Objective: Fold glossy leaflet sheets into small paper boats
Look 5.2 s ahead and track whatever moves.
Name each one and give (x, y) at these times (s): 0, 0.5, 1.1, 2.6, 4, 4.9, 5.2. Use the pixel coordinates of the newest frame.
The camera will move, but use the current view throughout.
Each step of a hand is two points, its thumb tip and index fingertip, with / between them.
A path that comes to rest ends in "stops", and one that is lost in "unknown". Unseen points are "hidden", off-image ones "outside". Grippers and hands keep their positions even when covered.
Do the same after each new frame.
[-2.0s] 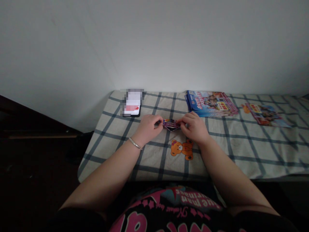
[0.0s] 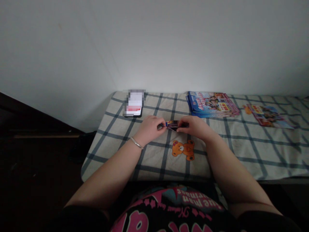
right hand: (178, 130)/(179, 128) (179, 127)/(179, 125) (176, 128)/(179, 125) (171, 128)/(172, 129) (177, 123)/(170, 123) (173, 125)/(172, 124) (174, 125)/(174, 125)

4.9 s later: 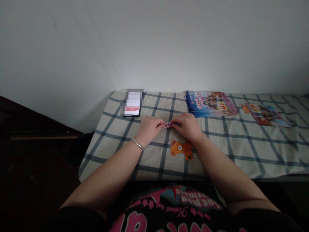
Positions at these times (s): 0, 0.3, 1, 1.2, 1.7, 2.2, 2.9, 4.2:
left hand: (164, 125)/(164, 126) (163, 124)/(165, 124) (162, 121)/(165, 114) (163, 122)/(165, 118) (163, 125)/(165, 118) (161, 124)/(162, 120) (161, 125)/(165, 118) (161, 125)/(163, 122)
right hand: (172, 125)/(171, 124) (173, 125)/(172, 125) (175, 123)/(173, 115) (174, 123)/(172, 118) (175, 123)/(173, 122) (175, 125)/(176, 125) (171, 127)/(171, 121) (168, 122)/(166, 123)

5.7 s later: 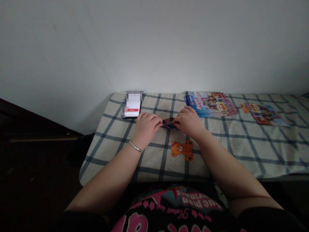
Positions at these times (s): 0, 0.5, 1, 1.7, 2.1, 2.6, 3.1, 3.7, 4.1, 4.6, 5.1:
small folded paper boat: (168, 123) (168, 120) (166, 120) (168, 123) (169, 125) (168, 125) (167, 121) (167, 121) (166, 121) (167, 102) (162, 94)
left hand: (161, 124)/(161, 124) (158, 122)/(160, 119) (160, 122)/(159, 121) (166, 126)/(164, 120) (166, 128)/(164, 125) (162, 126)/(160, 126) (153, 123)/(163, 120) (159, 122)/(163, 118) (161, 125)/(163, 120) (160, 124)/(163, 121) (161, 127)/(163, 123)
right hand: (174, 123)/(174, 123) (177, 122)/(173, 120) (174, 122)/(174, 121) (173, 124)/(174, 125) (169, 127)/(169, 123) (174, 126)/(172, 126) (183, 119)/(173, 118) (171, 122)/(170, 120) (171, 121)/(170, 121) (172, 101)/(171, 102) (166, 91)/(165, 93)

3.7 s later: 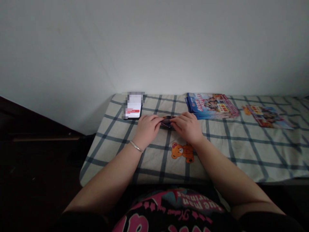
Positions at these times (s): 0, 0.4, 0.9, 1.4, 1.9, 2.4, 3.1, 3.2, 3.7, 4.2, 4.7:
small folded paper boat: (167, 122) (167, 122) (167, 103) (162, 95) stops
glossy leaflet with blue and red sides: (213, 105) (213, 105) (213, 105) (213, 105) (213, 105) (213, 105) (213, 104) (212, 105) (189, 112) (171, 116) (167, 124)
left hand: (160, 123)/(164, 119) (161, 126)/(164, 121) (161, 125)/(164, 122) (162, 128)/(164, 124) (162, 128)/(164, 124) (162, 128)/(165, 123) (161, 128)/(165, 124) (161, 128)/(164, 124) (160, 126)/(164, 118) (161, 125)/(165, 121) (164, 129)/(167, 124)
right hand: (172, 124)/(171, 122) (171, 122)/(171, 123) (173, 103)/(172, 103) (167, 93)/(166, 94) (168, 94)/(166, 90) (182, 115)/(180, 109) (197, 112)/(195, 111) (198, 111)/(196, 111) (181, 126)/(179, 127) (174, 136)/(172, 139) (184, 134)/(180, 135)

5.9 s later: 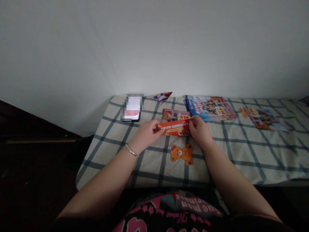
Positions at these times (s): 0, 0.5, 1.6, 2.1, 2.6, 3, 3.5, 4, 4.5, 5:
glossy leaflet with blue and red sides: (175, 125) (173, 126) (172, 126) (171, 128) (171, 128) (171, 130) stops
left hand: (163, 130)/(160, 129) (161, 128)/(159, 124) (161, 126)/(160, 115) (161, 125)/(160, 114) (159, 124)/(161, 116) (158, 124)/(161, 118) stops
right hand: (189, 122)/(188, 122) (188, 122)/(187, 122) (183, 125)/(181, 122) (183, 126)/(182, 120) (183, 124)/(185, 115) (182, 122)/(184, 116) (181, 123)/(183, 125) (182, 122)/(182, 123) (183, 122)/(181, 119) (183, 122)/(181, 120)

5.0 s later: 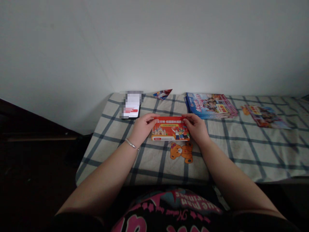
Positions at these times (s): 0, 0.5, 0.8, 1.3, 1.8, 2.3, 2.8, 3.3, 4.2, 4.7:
left hand: (157, 120)/(159, 117) (157, 120)/(158, 117) (158, 120)/(159, 117) (157, 119)/(159, 116) (155, 119)/(157, 118) (156, 121)/(157, 122) (156, 121)/(158, 121) (156, 123)/(158, 122) (168, 137)/(161, 128) (168, 140)/(161, 127)
right hand: (183, 120)/(181, 117) (183, 119)/(183, 118) (180, 121)/(182, 118) (180, 121)/(181, 119) (178, 122)/(179, 120) (177, 123)/(177, 122) (177, 123)/(175, 121) (177, 123)/(173, 121) (170, 136)/(171, 123) (169, 140)/(171, 124)

